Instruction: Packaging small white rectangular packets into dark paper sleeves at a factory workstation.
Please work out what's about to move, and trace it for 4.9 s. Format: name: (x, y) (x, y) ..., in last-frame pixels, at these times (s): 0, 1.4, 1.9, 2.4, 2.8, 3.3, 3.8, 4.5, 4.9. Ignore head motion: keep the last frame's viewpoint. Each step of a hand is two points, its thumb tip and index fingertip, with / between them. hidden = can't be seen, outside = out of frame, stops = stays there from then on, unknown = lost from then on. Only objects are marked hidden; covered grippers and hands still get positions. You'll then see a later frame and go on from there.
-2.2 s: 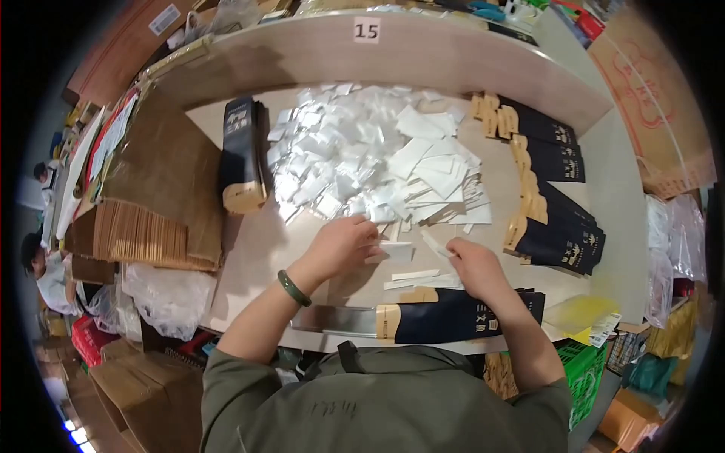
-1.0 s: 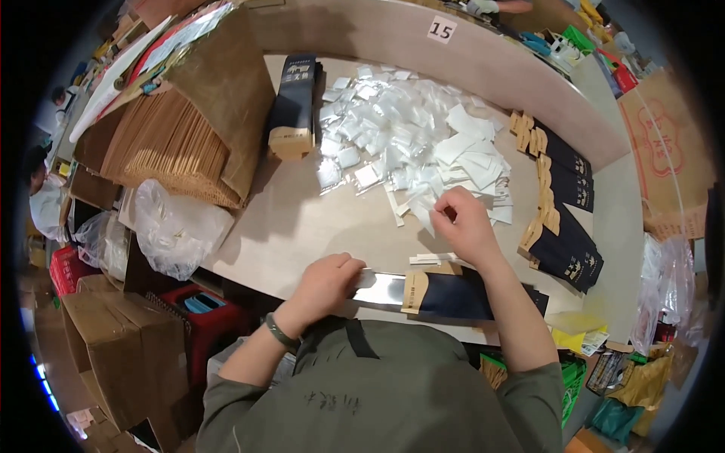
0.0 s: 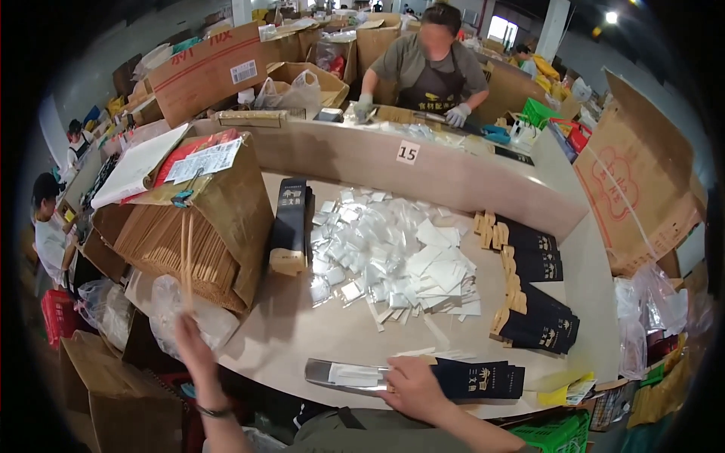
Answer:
metal scoop: (347, 377) (376, 373) (421, 367) (362, 385) (346, 375) stops
navy and gold paper sleeve: (459, 379) (487, 362) (545, 327) stops
navy and gold paper sleeve: hidden hidden (484, 374) (455, 368) (447, 375) stops
left hand: (190, 316)/(191, 308) (344, 381)/(343, 358) (382, 407)/(381, 388) (338, 403)/(349, 370) (403, 277)/(409, 239) (371, 307)/(376, 273) (350, 294)/(359, 281) (341, 374)/(339, 365) (331, 378)/(322, 384)
right hand: (381, 395)/(389, 376) (414, 380)/(417, 371) (411, 395)/(424, 377) (387, 380)/(395, 380) (431, 343)/(439, 336) (428, 273)/(425, 270) (421, 315)/(424, 311) (455, 315)/(451, 311) (386, 355)/(388, 354)

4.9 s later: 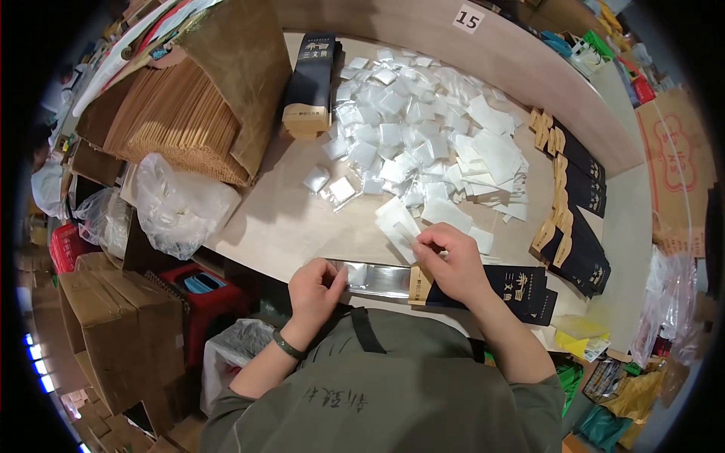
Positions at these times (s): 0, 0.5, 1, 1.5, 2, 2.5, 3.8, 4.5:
metal scoop: (372, 280) (372, 280) (372, 280) (372, 280) (372, 280) (381, 220) (386, 283) (357, 258)
navy and gold paper sleeve: (487, 289) (487, 289) (487, 289) (486, 284) (489, 292) (581, 263) (570, 285) (570, 285)
navy and gold paper sleeve: hidden hidden hidden hidden hidden (483, 290) (508, 289) (485, 288)
pair of wooden chopsticks: hidden hidden hidden (337, 267) (400, 270) hidden hidden hidden
folded white napkin: (398, 226) (365, 264) (361, 273) (361, 266) hidden hidden hidden hidden
left hand: (344, 269)/(333, 276) (189, 102)/(180, 102) (187, 123)/(188, 110) (288, 263)/(288, 261) (400, 279)/(404, 255) (347, 277)/(343, 254) (345, 296)/(359, 260) (321, 192)/(312, 173)
right hand: (417, 248)/(418, 247) (385, 277)/(389, 274) (378, 287)/(385, 279) (417, 301)/(425, 278) (407, 296)/(415, 273) (540, 234)/(548, 232) (436, 275)/(442, 278) (462, 220)/(469, 216)

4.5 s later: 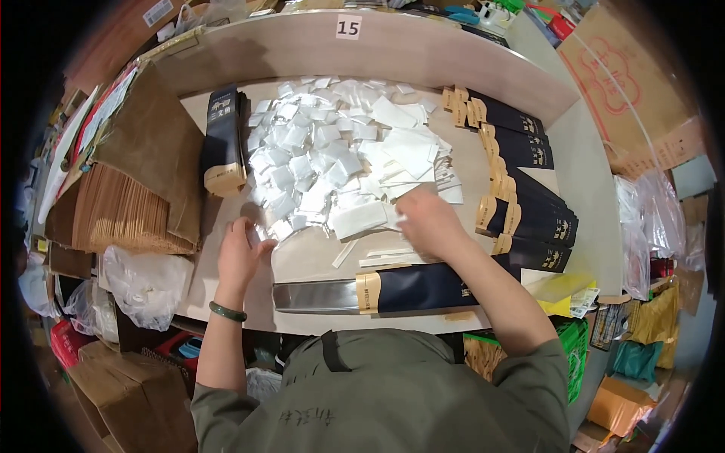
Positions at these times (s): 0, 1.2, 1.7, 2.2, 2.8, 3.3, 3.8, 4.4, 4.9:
metal scoop: (317, 297) (317, 297) (317, 297) (317, 297) (352, 300) (412, 287) (337, 305) (316, 297) (316, 297)
navy and gold paper sleeve: (425, 288) (425, 288) (431, 290) (434, 290) (459, 274) (532, 251) stops
navy and gold paper sleeve: hidden hidden hidden hidden hidden (472, 284) (452, 283) (426, 291) (426, 291)
pair of wooden chopsticks: hidden hidden (111, 216) (344, 288) hidden hidden hidden hidden hidden
folded white napkin: hidden (313, 299) (307, 294) (334, 284) hidden hidden hidden hidden hidden
left hand: (263, 240)/(251, 225) (127, 195)/(123, 188) (128, 272)/(132, 269) (326, 292)/(324, 285) (332, 309)/(331, 276) (363, 337)/(370, 311) (319, 327)/(322, 289) (339, 230)/(349, 211) (279, 241)/(265, 224)
right hand: (398, 226)/(405, 219) (315, 298)/(318, 291) (342, 293)/(347, 285) (357, 314)/(360, 295) (378, 305)/(398, 296) (394, 311)/(402, 281) (366, 303)/(374, 300) (414, 231)/(421, 225) (411, 247)/(413, 240)

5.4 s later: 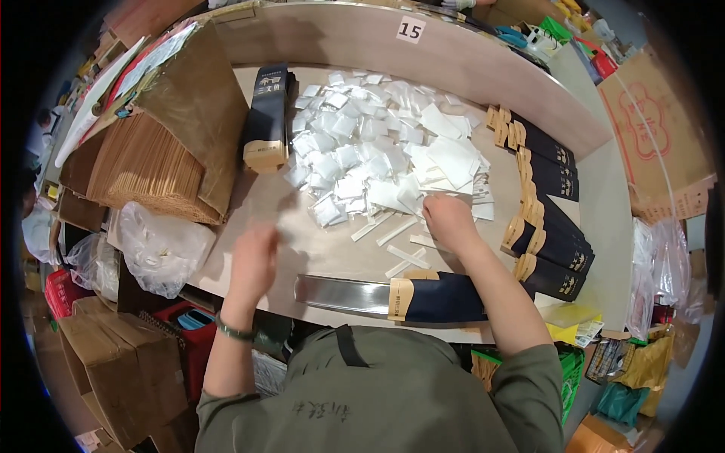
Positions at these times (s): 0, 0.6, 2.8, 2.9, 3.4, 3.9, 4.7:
metal scoop: (343, 294) (343, 294) (343, 294) (343, 294) (372, 260) (376, 250) (337, 285)
navy and gold paper sleeve: (451, 299) (451, 299) (461, 301) (461, 299) (558, 258) stops
navy and gold paper sleeve: hidden hidden hidden hidden (471, 303) (483, 292) (468, 304)
folded white napkin: hidden (345, 285) (362, 282) (362, 280) hidden hidden hidden
small clear-wrapped white packet: (306, 245) (313, 280) hidden hidden hidden hidden hidden
left hand: (279, 242)/(278, 244) (177, 158)/(168, 145) (361, 283)/(360, 276) (356, 278)/(354, 271) (341, 299)/(332, 279) (354, 301)/(346, 279) (332, 223)/(324, 199)
right hand: (431, 215)/(432, 213) (372, 296)/(371, 289) (393, 311)/(400, 290) (393, 310)/(399, 288) (471, 268)/(483, 266) (419, 298)/(440, 294) (443, 240)/(448, 237)

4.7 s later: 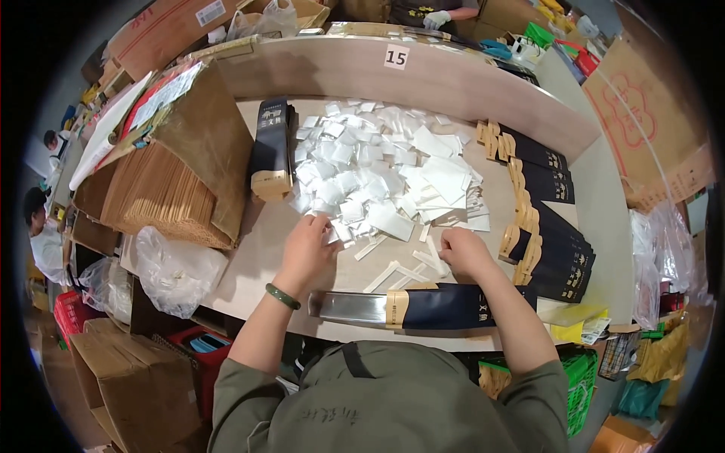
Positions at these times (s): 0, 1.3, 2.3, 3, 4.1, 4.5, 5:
metal scoop: (348, 307) (348, 307) (366, 296) (379, 269) (343, 307) stops
navy and gold paper sleeve: (453, 307) (453, 307) (480, 296) (553, 278) stops
navy and gold paper sleeve: hidden hidden hidden (492, 309) (451, 304) stops
left hand: (337, 245)/(328, 223) (153, 194)/(153, 186) (364, 314)/(359, 281) (364, 316)/(358, 297) (337, 226)/(338, 220) (308, 282)/(303, 268) (182, 181)/(181, 175)
right hand: (443, 255)/(448, 252) (367, 311)/(366, 293) (391, 317)/(387, 305) (413, 314)/(430, 311) (444, 214)/(449, 215) (429, 201)/(433, 199) (361, 311)/(363, 302)

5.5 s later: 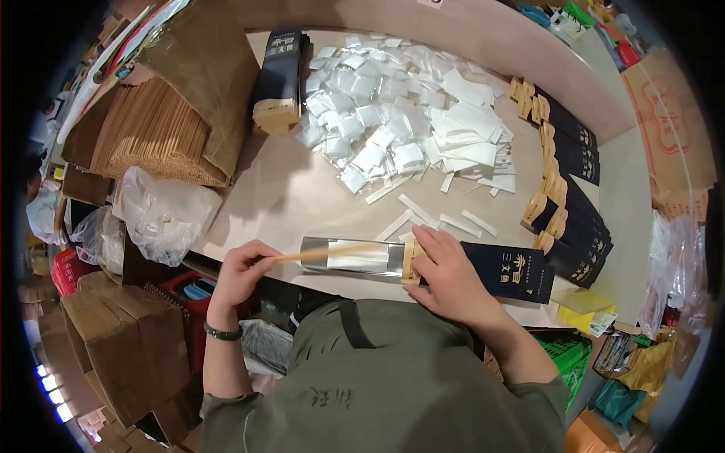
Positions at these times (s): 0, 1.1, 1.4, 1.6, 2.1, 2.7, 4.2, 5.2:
metal scoop: (351, 256) (402, 231) (445, 271) (408, 244) (376, 265) (376, 265) (376, 265) (382, 249)
navy and gold paper sleeve: (479, 267) (580, 260) stops
navy and gold paper sleeve: hidden (487, 273) (509, 276) (494, 271) (456, 268) (456, 268) (456, 268) (470, 273)
left hand: (263, 254)/(265, 252) (376, 282)/(369, 257) (395, 296)/(398, 271) (366, 271)/(361, 239) (378, 242)/(381, 198) (367, 144)/(367, 138) (123, 147)/(119, 135) (380, 275)/(379, 235)
right hand: (410, 284)/(419, 267) (493, 258)/(503, 244) (426, 284)/(443, 266) (430, 262)/(446, 269) (460, 232)/(464, 226) (472, 135)/(472, 135) (373, 266)/(378, 259) (407, 281)/(398, 256)

